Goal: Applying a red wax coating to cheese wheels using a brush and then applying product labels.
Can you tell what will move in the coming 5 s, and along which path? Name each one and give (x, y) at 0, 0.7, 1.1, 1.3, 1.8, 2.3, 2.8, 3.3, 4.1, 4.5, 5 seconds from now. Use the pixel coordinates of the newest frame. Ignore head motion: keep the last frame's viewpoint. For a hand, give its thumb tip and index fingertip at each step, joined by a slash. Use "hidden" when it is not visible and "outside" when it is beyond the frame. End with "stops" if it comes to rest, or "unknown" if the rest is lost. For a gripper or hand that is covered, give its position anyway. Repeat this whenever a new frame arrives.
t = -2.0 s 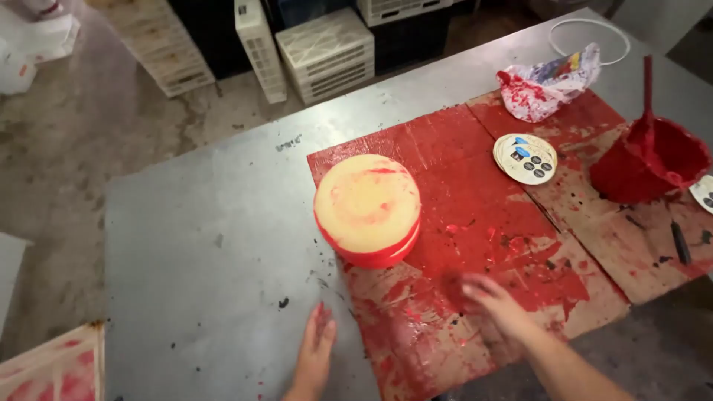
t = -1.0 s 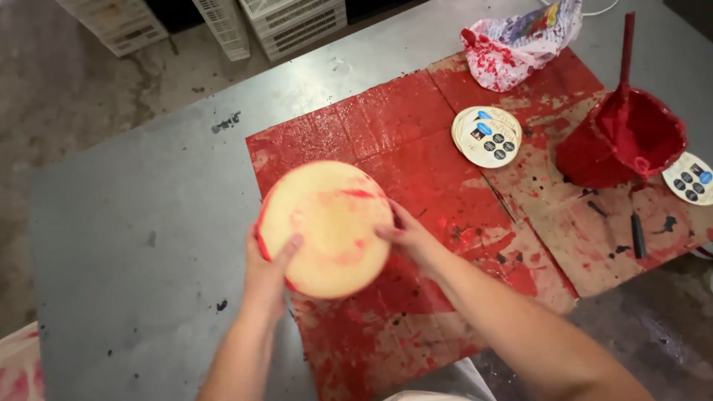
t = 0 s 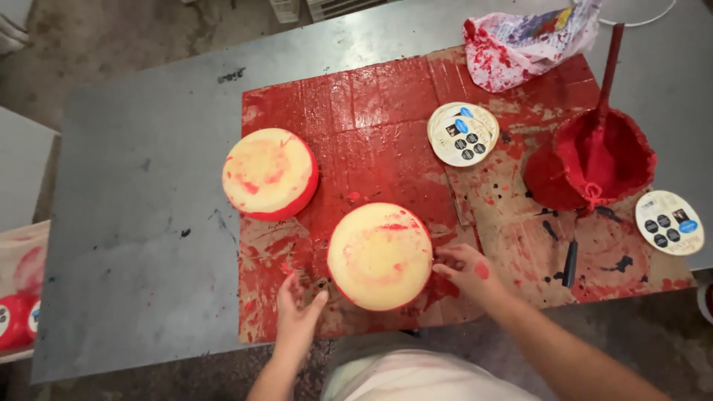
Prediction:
small red paint roller with black handle: (579, 223) (579, 223) (579, 223) (579, 223) (576, 218) (601, 196) (596, 164) (622, 146) (628, 144) (644, 137) (640, 145)
left hand: (322, 294)/(295, 275) (304, 334)/(286, 317) (299, 329)/(287, 311) (312, 323)/(301, 294) (375, 306)/(358, 261) (377, 311)/(351, 264) (379, 307)/(353, 262) stops
right hand: (434, 267)/(436, 252) (456, 289)/(463, 294) (525, 370)/(538, 393) outside/(570, 369) (546, 251)/(565, 245) (617, 242)/(618, 232) (637, 178)/(619, 173) (672, 170)/(659, 168) (662, 176)/(657, 175) (666, 194)/(665, 184) (653, 206)/(647, 197)

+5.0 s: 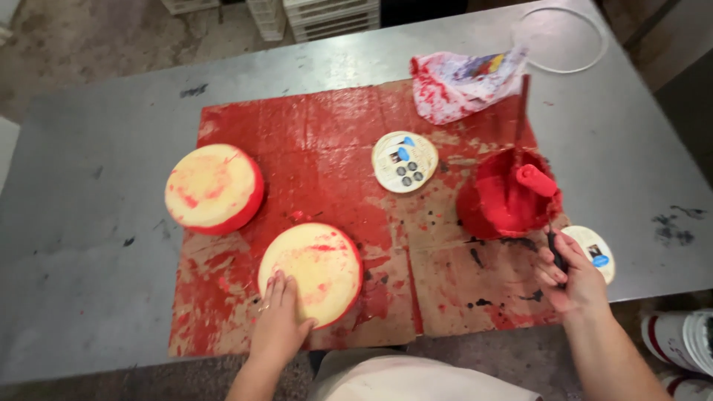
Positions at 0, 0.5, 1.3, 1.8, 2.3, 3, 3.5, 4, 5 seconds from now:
small red paint roller with black handle: (539, 184) (357, 252) (343, 244) (364, 240) (374, 258) (366, 250) (371, 292) (360, 316) (376, 303)
left hand: (314, 323)/(291, 278) (316, 346)/(301, 313) (272, 353)/(259, 322) (284, 335)/(258, 305) (291, 326)/(266, 299) (289, 325)/(267, 298) (287, 327)/(266, 299) (273, 341)/(261, 303) (234, 359)/(225, 322)
right hand: (556, 241)/(551, 231) (400, 279)/(390, 270) (382, 269)/(374, 258) (401, 262)/(394, 259) (410, 283)/(404, 277) (396, 282)/(391, 278) (398, 333)/(392, 326) (381, 367)/(379, 355) (382, 351)/(384, 340)

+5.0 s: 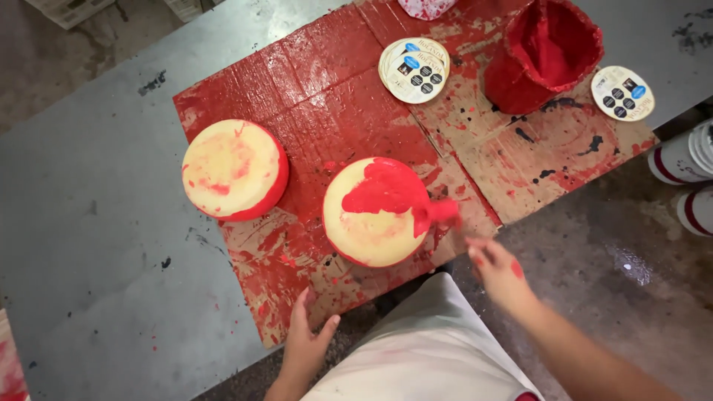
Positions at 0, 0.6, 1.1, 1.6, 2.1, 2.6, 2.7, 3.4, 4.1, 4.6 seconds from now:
small red paint roller with black handle: (443, 213) (445, 212) (402, 264) (447, 220) (361, 264) (378, 273) (361, 273) (358, 269) (377, 247) (426, 229)
left hand: (336, 316)/(307, 290) (350, 314)/(324, 286) (349, 322)/(323, 297) (346, 329)/(319, 305) (353, 322)/(327, 297) stops
right hand: (472, 249)/(466, 242) (488, 236)/(485, 237) (443, 270)/(450, 263) (487, 227)/(499, 225) (402, 274)/(421, 284) (417, 285)/(441, 290) (405, 279)/(419, 286) (396, 277)/(416, 290) (418, 256)/(439, 270) (482, 251)/(479, 227)

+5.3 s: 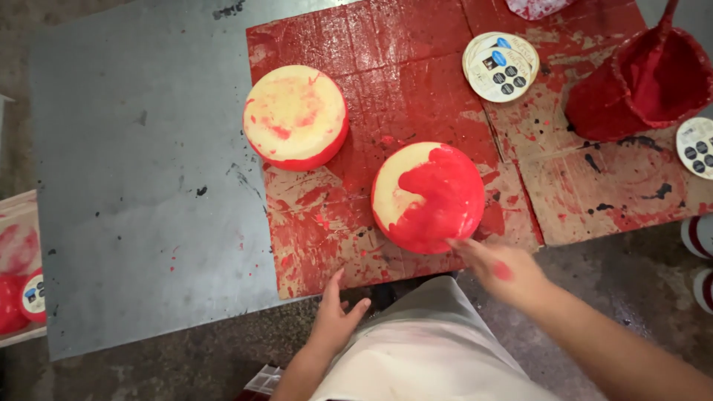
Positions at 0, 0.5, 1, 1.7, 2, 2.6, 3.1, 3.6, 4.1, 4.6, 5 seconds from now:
small red paint roller with black handle: (429, 217) (417, 213) (440, 208) (422, 185) (450, 192) (454, 153) (438, 145) (390, 181) (387, 180) (373, 187) (396, 177)
left hand: (365, 300)/(343, 270) (371, 297)/(348, 268) (371, 299)/(349, 269) (384, 300)/(362, 266) (376, 299)/(354, 271) (379, 283)/(351, 263) (383, 294)/(348, 269) (391, 292)/(349, 269) (391, 292)/(351, 266) stops
right hand: (464, 256)/(452, 240) (465, 249)/(443, 239) (485, 245)/(469, 232) (466, 223)/(447, 210) (507, 236)/(485, 206) (515, 149)/(493, 153) (488, 126)/(474, 136) (447, 161)/(428, 167) (438, 171)/(426, 171) (414, 186)/(403, 175) (440, 188)/(432, 183)

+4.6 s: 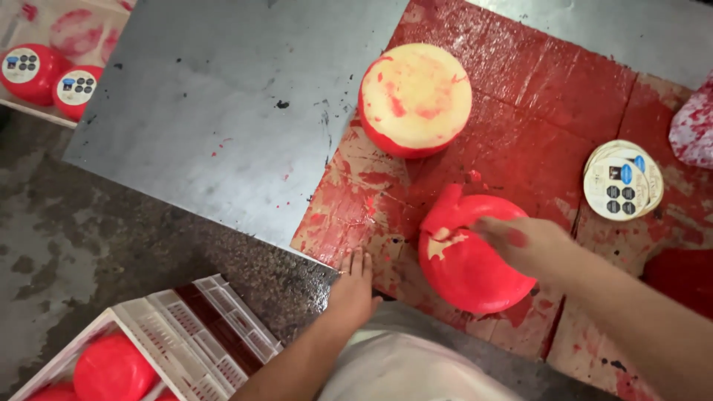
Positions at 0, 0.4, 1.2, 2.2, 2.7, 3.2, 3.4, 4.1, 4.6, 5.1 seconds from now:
small red paint roller with black handle: (442, 211) (476, 220) (435, 263) (456, 269) (430, 290) (456, 210) (419, 272) (558, 256) (429, 235) (463, 249)
left hand: (379, 302)/(366, 258) (380, 301)/(369, 255) (371, 305)/(368, 258) (368, 307)/(367, 261) (373, 309)/(368, 263) (382, 309)/(369, 263) (383, 308)/(371, 264) (376, 309)/(367, 261) (368, 309)/(366, 260) (366, 307)/(366, 258)
right hand: (483, 237)/(476, 219) (514, 260)/(504, 248) (479, 321)/(460, 285) (506, 319)/(507, 299) (447, 260)/(465, 253) (492, 184)/(514, 191) (428, 232)/(450, 231) (614, 252)/(641, 266) (498, 296)/(464, 259) (505, 313)/(486, 266)

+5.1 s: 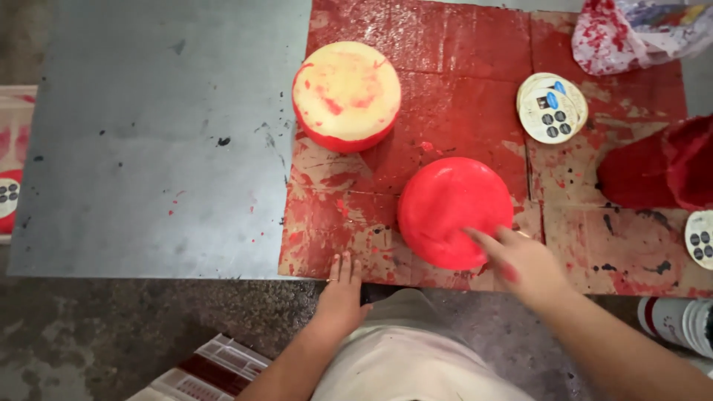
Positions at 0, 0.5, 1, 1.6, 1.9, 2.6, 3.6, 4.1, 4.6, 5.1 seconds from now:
small red paint roller with black handle: (440, 217) (495, 227) (507, 227) (432, 250) (413, 201) (526, 184) (524, 180) (507, 225) (618, 221) (505, 251)
left hand: (373, 307)/(356, 260) (370, 306)/(355, 260) (370, 305)/(353, 258) (370, 304)/(355, 259) (368, 305)/(353, 258) (359, 308)/(346, 258) (371, 301)/(339, 262) (373, 298)/(337, 266) (383, 288)/(343, 259) (391, 295)/(355, 269)
right hand: (497, 261)/(465, 225) (536, 277)/(525, 254) (533, 278)/(527, 256) (467, 290)/(453, 288) (432, 239)/(422, 245) (545, 230)/(539, 216) (554, 218)/(540, 207) (548, 257)/(530, 244) (654, 264)/(645, 256) (543, 278)/(535, 272)

